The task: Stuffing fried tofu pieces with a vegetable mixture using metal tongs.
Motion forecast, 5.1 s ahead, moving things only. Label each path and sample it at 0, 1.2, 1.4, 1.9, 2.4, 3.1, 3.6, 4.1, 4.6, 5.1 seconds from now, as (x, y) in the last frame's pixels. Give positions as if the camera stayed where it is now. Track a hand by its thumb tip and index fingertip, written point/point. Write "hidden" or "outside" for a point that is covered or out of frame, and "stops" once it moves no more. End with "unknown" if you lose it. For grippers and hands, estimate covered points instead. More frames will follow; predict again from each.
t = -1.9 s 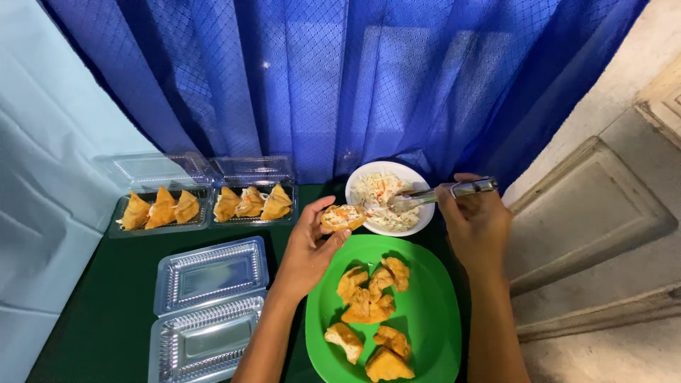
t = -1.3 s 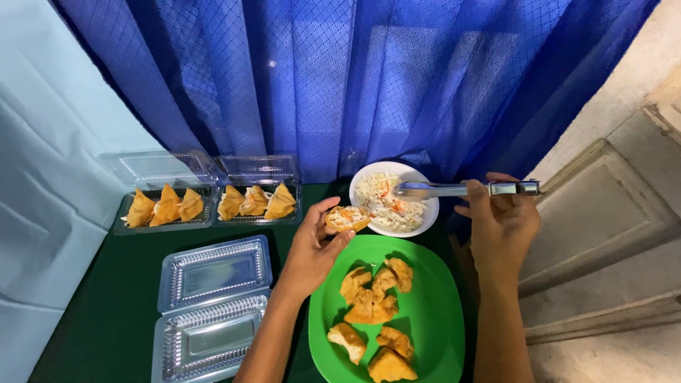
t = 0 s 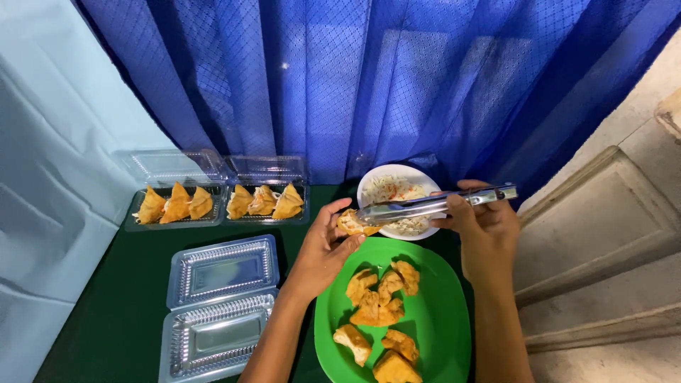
metal tongs: (436, 203) (451, 190) (466, 188) (436, 202) (432, 202) (442, 211) (420, 223) (426, 250) stops
stuffed fried tofu piece: (356, 223) (355, 219) (354, 219) (351, 221) (353, 221) (351, 219) (343, 222) (344, 261) (326, 294) (333, 309)
left hand: (364, 238)/(351, 203) (361, 234)/(348, 201) (360, 234)/(347, 201) (361, 235)/(347, 202) (361, 234)/(349, 200) (353, 226)/(343, 200) (344, 224)/(341, 203) (348, 268)/(341, 241) (323, 317)/(332, 274) (323, 318)/(325, 299)
right hand: (457, 197)/(465, 190) (449, 188)/(467, 184) (474, 183)/(488, 183) (457, 196)/(464, 185) (452, 195)/(461, 187) (448, 216)/(465, 210) (455, 245)/(473, 229) (351, 300)/(355, 262) (343, 314)/(333, 292) (341, 328)/(337, 298)

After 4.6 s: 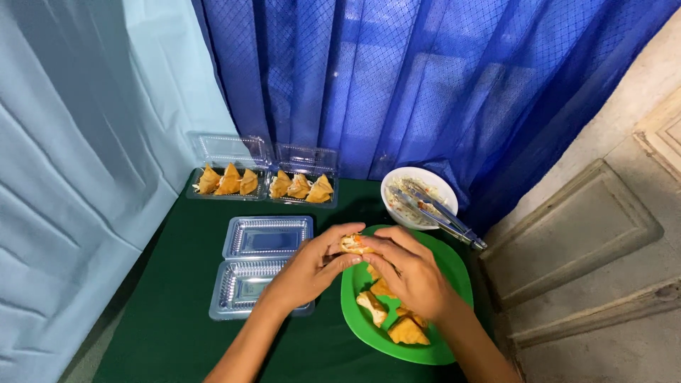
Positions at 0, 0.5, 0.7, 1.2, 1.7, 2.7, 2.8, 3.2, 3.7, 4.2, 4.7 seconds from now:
metal tongs: (438, 214) (438, 214) (438, 214) (438, 214) (438, 214) (469, 175) (471, 177) (474, 181) (457, 184) (479, 186) (479, 187)
stuffed fried tofu piece: (356, 244) (362, 253) (363, 254) (363, 247) (371, 211) (378, 204) (378, 204) (378, 207) stops
left hand: (353, 261)/(362, 230) (354, 258)/(357, 245) (355, 259)/(358, 252) (361, 266)/(363, 234) (377, 223)/(368, 200) (384, 215)/(377, 194) (383, 216)/(377, 196) (380, 218)/(372, 194) stops
right hand: (369, 260)/(363, 242) (367, 269)/(366, 246) (367, 269)/(365, 250) (373, 266)/(372, 246) (455, 244)/(468, 211) (459, 184)/(475, 183) (462, 186)/(475, 185) (493, 189)/(495, 191) (475, 190)/(479, 186) (485, 190)/(494, 192) (493, 190)/(496, 194)

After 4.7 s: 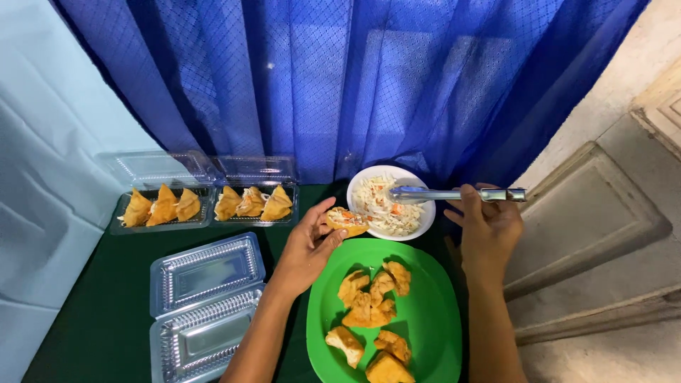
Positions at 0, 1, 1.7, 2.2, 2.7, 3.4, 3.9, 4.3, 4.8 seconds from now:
metal tongs: (455, 194) (421, 204) (428, 205) (428, 202) (418, 208) (428, 210) stops
stuffed fried tofu piece: (346, 222) (347, 224) (343, 223) (342, 222) (342, 223) (351, 231) (355, 236) (358, 234) (354, 239)
left hand: (344, 235)/(334, 202) (344, 237)/(337, 203) (343, 234)/(341, 207) (339, 231)/(338, 208) (339, 234)/(337, 210) (358, 246)/(353, 223) (359, 249)/(358, 225) (358, 249)/(352, 207) (351, 236)/(357, 215)
right hand: (472, 189)/(476, 191) (447, 201)/(454, 192) (453, 200)/(459, 192) (458, 195)/(468, 195) (476, 197)/(475, 209) (368, 235)/(364, 230) (369, 237)/(369, 226) (372, 238)/(369, 221) (366, 241)/(364, 233)

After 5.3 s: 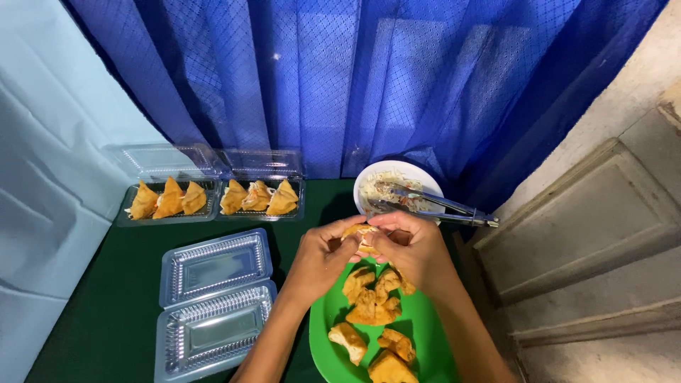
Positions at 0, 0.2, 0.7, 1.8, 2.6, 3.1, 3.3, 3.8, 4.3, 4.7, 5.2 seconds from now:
metal tongs: (439, 207) (439, 207) (439, 207) (439, 207) (439, 207) (439, 207) (417, 212) (422, 190) (473, 195) (459, 197) (467, 198)
stuffed fried tofu piece: (363, 238) (362, 239) (364, 237) (353, 229) (361, 233) (360, 226) (360, 226) (359, 224) (348, 218) stops
left hand: (355, 241)/(362, 224) (354, 242)/(361, 223) (355, 247)/(358, 217) (357, 249)/(347, 212) (362, 252)/(356, 223) (361, 243)/(351, 218) (362, 242)/(351, 219) (359, 240)/(350, 218) (352, 233)/(338, 214) stops
right hand: (371, 238)/(371, 225) (369, 239)/(368, 228) (372, 234)/(374, 226) (375, 278)/(373, 274) (376, 232)/(367, 210) (447, 225)/(470, 197) (445, 237)/(463, 207) (437, 195)/(456, 181) (483, 188)/(494, 187) (464, 191)/(475, 192) (500, 189)/(497, 193)

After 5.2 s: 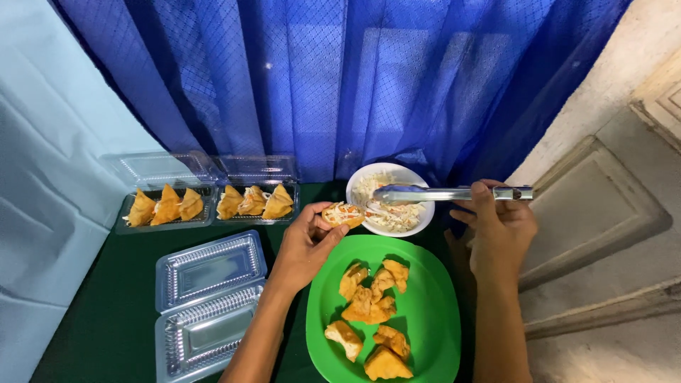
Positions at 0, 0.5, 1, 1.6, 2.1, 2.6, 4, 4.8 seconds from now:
metal tongs: (452, 194) (431, 196) (443, 195) (335, 203) (361, 187) (350, 183) (335, 197) (354, 171)
stuffed fried tofu piece: (343, 215) (342, 215) (328, 206) (285, 201) (289, 204) (302, 210) (286, 203) (297, 206)
left hand: (347, 230)/(335, 214) (347, 230)/(334, 211) (332, 222)/(318, 200) (290, 214)/(275, 195) (295, 218)/(280, 199) (304, 224)/(292, 204) (292, 214)/(277, 197) (300, 221)/(287, 200)
right hand: (484, 185)/(483, 189) (468, 190)/(467, 189) (469, 189)/(476, 190) (344, 209)/(342, 190) (376, 184)/(382, 167) (378, 167)/(390, 153) (345, 193)/(356, 179) (376, 156)/(393, 142)

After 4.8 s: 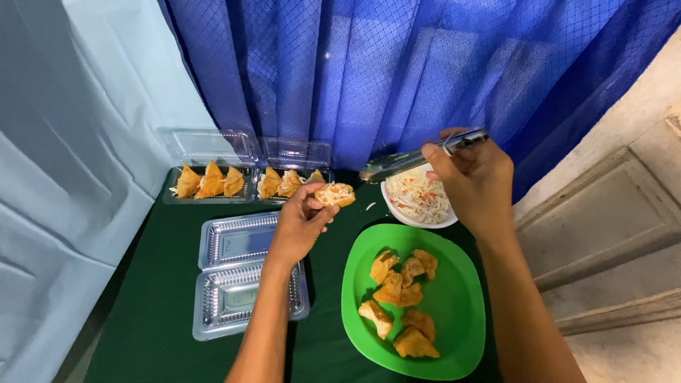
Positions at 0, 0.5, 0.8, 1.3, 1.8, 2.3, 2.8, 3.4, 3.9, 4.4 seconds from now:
metal tongs: (422, 155) (386, 178) (394, 170) (373, 174) (377, 175) (391, 156) (411, 150) (428, 161) (463, 214) (452, 224)
stuffed fried tofu piece: (334, 195) (328, 192) (329, 192) (327, 192) (328, 192) (328, 193) (339, 199) (341, 199) (352, 203) (374, 224)
left hand: (337, 208)/(324, 188) (331, 204)/(317, 187) (330, 204)/(316, 186) (329, 205)/(315, 187) (330, 204)/(316, 186) (329, 204)/(316, 187) (341, 211)/(327, 192) (344, 211)/(330, 193) (355, 217)/(341, 198) (375, 241)/(362, 214)
right hand: (426, 150)/(442, 140) (380, 188)/(383, 171) (384, 179)/(389, 164) (372, 186)/(379, 167) (375, 185)/(381, 175) (377, 166)/(385, 161) (412, 150)/(419, 134) (445, 151)/(454, 136) (470, 221)/(487, 215) (463, 250)/(481, 229)

